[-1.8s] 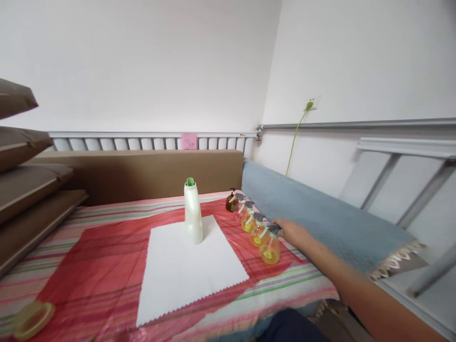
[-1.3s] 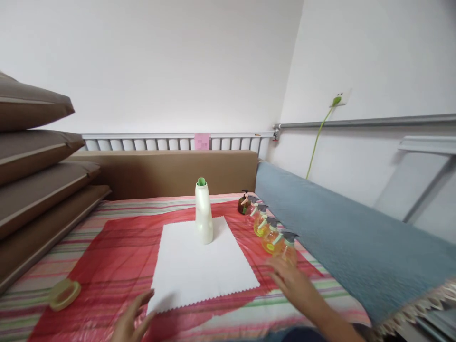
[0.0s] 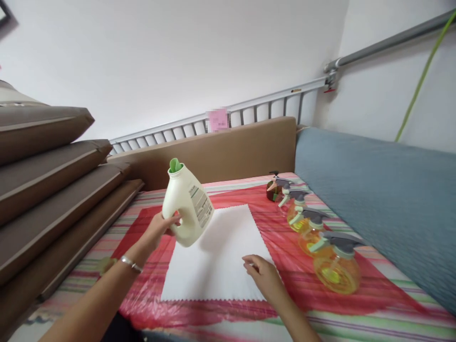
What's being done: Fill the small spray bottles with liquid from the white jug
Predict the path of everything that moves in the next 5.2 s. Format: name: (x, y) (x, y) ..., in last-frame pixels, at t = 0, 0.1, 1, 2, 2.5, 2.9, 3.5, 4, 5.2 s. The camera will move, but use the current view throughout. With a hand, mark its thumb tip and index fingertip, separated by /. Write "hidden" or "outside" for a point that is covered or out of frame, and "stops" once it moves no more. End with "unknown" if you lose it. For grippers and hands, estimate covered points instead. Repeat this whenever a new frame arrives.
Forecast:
white detergent jug: (187, 205) (176, 212) (177, 235) stops
left hand: (182, 215)/(179, 217) (169, 226)/(167, 227) (162, 257)/(158, 245) (207, 235)/(216, 251) (196, 235)/(210, 252) (200, 238)/(212, 254) (205, 239)/(213, 246) (215, 252)/(204, 226) (205, 261)/(205, 234)
right hand: (246, 263)/(242, 260) (246, 265)/(242, 263) (232, 251)/(229, 249) (255, 247)/(245, 258) (248, 253)/(241, 269) (255, 248)/(242, 263) (254, 247)/(242, 247) (250, 256)/(253, 231) (251, 261)/(254, 231)

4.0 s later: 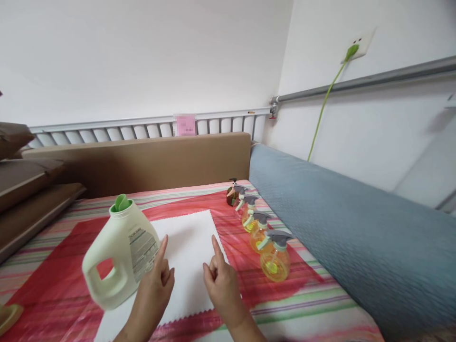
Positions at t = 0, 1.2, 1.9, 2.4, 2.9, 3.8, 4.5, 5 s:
left hand: (172, 267)/(161, 238) (160, 279)/(162, 247) (161, 279)/(157, 244) (159, 282)/(158, 246) (147, 287)/(144, 252) (111, 315)/(116, 267) (118, 303)/(117, 267) (134, 293)/(137, 257)

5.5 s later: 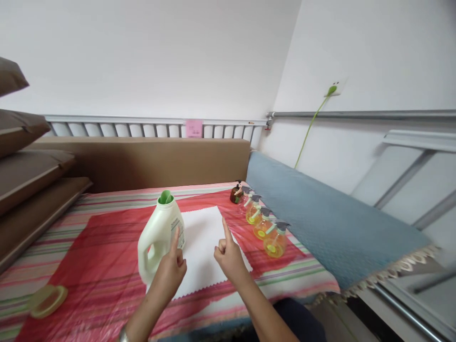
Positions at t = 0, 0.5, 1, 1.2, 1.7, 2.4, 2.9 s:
white detergent jug: (161, 237) (161, 237) (163, 237) (164, 237) (164, 245) stops
left hand: (182, 261)/(175, 228) (175, 254)/(168, 226) (154, 240)/(144, 226) (153, 241)/(147, 231) (150, 252)/(141, 236) (174, 266)/(164, 234) (176, 271)/(167, 238)
right hand: (218, 248)/(225, 219) (227, 253)/(230, 224) (232, 263)/(234, 235) (232, 264)/(234, 235) (221, 267)/(223, 237) (229, 257)/(235, 227) (226, 262)/(231, 231)

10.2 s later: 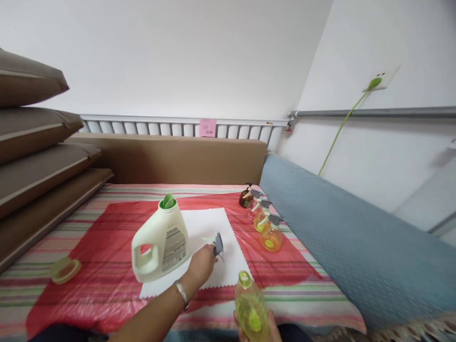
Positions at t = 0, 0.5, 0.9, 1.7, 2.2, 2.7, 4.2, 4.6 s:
white detergent jug: (162, 240) (162, 240) (170, 238) (189, 233) (191, 233) (191, 235) (187, 236) (166, 237)
yellow ribbed spray bottle: (234, 290) (248, 280) (237, 235) (249, 206) (247, 199) (240, 191) (204, 197) (237, 204)
left hand: (214, 258)/(216, 252) (151, 251)/(146, 232) (156, 234)/(160, 219) (176, 228)/(187, 214) (178, 228)/(189, 214) (177, 230)/(190, 215) (176, 233)/(185, 216) (153, 236)/(153, 224)

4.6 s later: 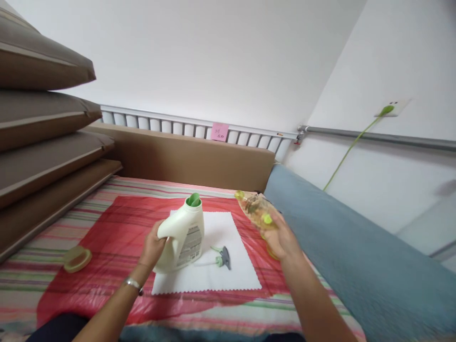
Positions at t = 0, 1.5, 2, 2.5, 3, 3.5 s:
white detergent jug: (182, 236) (190, 229) stops
yellow ribbed spray bottle: (258, 211) (278, 315) (248, 300) (221, 288) (211, 280) (207, 289)
gray trigger spray head with tube: (224, 257) (232, 254) (183, 218) (180, 243) (169, 247) (164, 245)
left hand: (169, 233)/(169, 221) (231, 264)/(231, 258) (189, 228)/(188, 223) (187, 256)/(187, 243) (179, 260)/(178, 243) (170, 258)/(171, 243)
right hand: (270, 216)/(264, 210) (295, 314)/(279, 308) (267, 301)/(251, 291) (242, 287)/(231, 270) (229, 288)/(230, 264) (237, 293)/(214, 279)

